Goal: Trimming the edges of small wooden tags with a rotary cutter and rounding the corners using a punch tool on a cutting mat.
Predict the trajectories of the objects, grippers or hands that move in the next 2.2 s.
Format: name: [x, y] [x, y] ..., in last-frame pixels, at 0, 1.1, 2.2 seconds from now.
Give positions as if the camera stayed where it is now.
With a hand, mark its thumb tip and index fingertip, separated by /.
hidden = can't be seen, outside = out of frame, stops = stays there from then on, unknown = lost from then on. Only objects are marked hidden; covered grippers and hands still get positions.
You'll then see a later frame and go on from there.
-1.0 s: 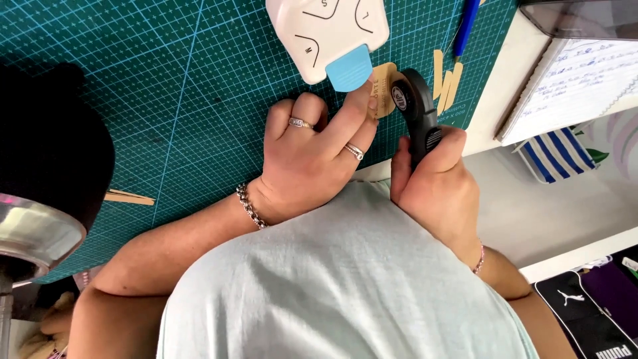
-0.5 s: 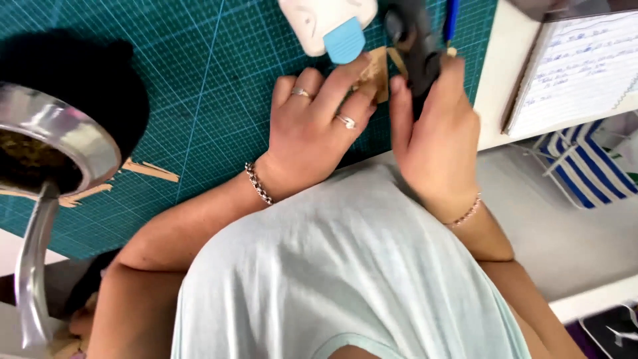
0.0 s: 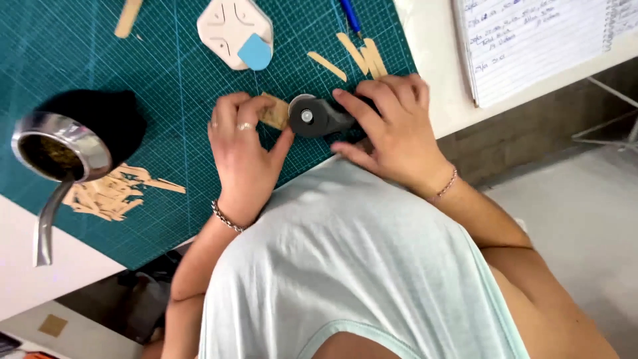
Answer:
black rotary cutter: [334, 116] [331, 100] [331, 100]
small printed wooden tag: [274, 111] [271, 139] [234, 135]
left hand: [289, 127]/[270, 103] [276, 154]/[263, 129] [228, 142]/[225, 139]
right hand: [337, 138]/[342, 89] [394, 112]/[429, 44] [236, 84]/[264, 8]

